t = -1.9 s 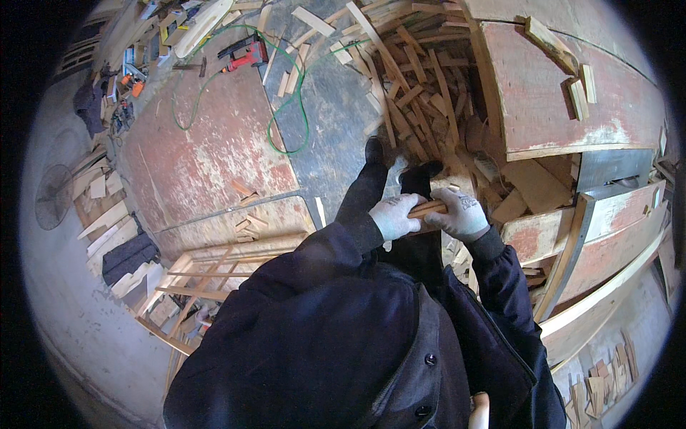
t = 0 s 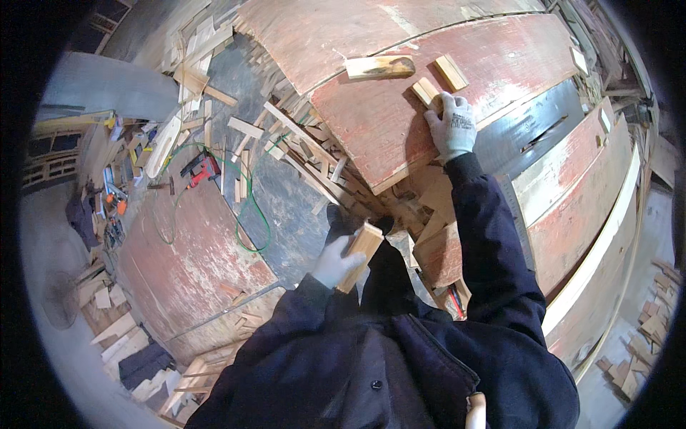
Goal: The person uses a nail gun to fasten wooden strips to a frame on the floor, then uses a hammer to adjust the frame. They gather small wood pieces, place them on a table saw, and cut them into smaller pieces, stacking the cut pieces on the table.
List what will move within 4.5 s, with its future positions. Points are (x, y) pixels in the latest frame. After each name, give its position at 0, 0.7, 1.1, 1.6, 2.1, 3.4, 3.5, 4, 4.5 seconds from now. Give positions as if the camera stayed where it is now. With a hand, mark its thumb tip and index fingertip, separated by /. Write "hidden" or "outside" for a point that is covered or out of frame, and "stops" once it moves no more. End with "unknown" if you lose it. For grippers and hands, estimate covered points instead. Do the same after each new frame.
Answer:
bundle of long pale wood strips: (360, 255) (328, 215) (321, 217) (317, 224) (329, 213) (524, 167) (519, 166) (516, 164) (525, 156)
small stack of short wood pieces: (428, 94) (419, 126) (385, 138) hidden hidden hidden hidden hidden hidden
small stack of short pale wood pieces: (450, 73) (450, 73) (450, 73) (450, 73) (425, 98) (407, 124) stops
short reddish-brown wood piece: hidden hidden hidden hidden hidden (526, 169) (523, 168) (525, 169) (538, 159)
left hand: (362, 256)/(358, 241) (327, 205)/(330, 198) (320, 206)/(324, 202) (315, 212)/(321, 207) (330, 223)/(318, 202) (531, 212)/(537, 191) (530, 203)/(534, 181) (520, 187)/(531, 172) (531, 179)/(534, 168)
right hand: (429, 110)/(442, 95) (435, 132)/(417, 136) (395, 144)/(394, 154) (464, 109)/(476, 100) (423, 113)/(441, 98) (521, 188)/(536, 180) (517, 190)/(531, 181) (526, 204)/(533, 192) (526, 194)/(526, 183)

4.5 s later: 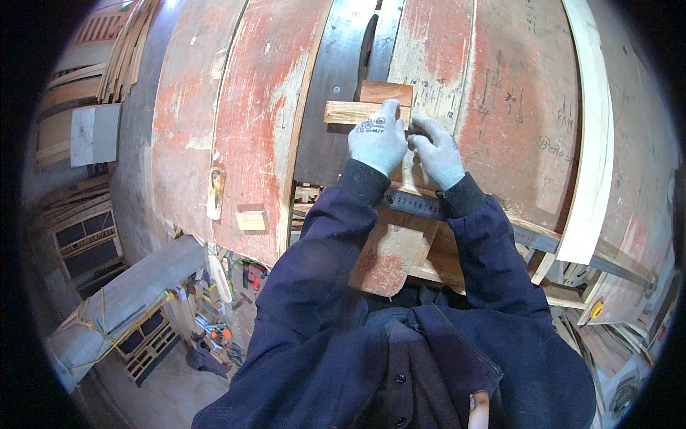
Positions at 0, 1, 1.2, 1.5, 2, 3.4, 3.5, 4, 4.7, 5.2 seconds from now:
bundle of long pale wood strips: (367, 114) (356, 134) (355, 137) (354, 137) (354, 137) (364, 108) (365, 104) (365, 99) (367, 94) (370, 82)
short reddish-brown wood piece: (386, 93) (376, 118) (380, 115) (375, 119) (373, 127) (383, 97) (384, 94) (383, 90) (382, 83) (387, 72)
left hand: (399, 123)/(394, 106) (393, 154)/(370, 113) (394, 162)/(380, 123) (389, 159)/(369, 120) (384, 154)/(371, 113) (391, 121)/(385, 92) (392, 118)/(385, 88) (392, 113)/(387, 85) (408, 128)/(376, 102) (414, 113)/(383, 89)
right hand: (416, 138)/(411, 122) (400, 121)/(399, 112) (399, 121)/(398, 115) (399, 130)/(394, 114) (410, 134)/(397, 115) (427, 105)/(417, 88) (429, 102)/(420, 86) (411, 110)/(407, 81) (398, 107)/(401, 82) (401, 93)/(405, 71)

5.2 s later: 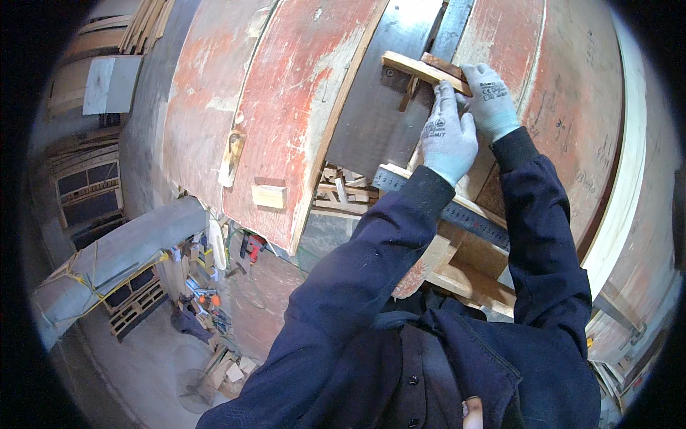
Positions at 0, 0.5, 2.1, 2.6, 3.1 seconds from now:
bundle of long pale wood strips: (426, 73) (452, 88) (303, 286) (290, 383) hidden
small stack of short pale wood pieces: (268, 196) (268, 196) (292, 154) (278, 378) hidden
left hand: (467, 115)/(439, 83) (439, 133)/(419, 107) (300, 291)/(307, 282) (304, 388)/(306, 385) (339, 318)/(341, 315)
right hand: (454, 92)/(463, 70) (458, 108)/(461, 103) (301, 160)/(297, 134) (291, 366)/(279, 359) (243, 234)/(232, 222)

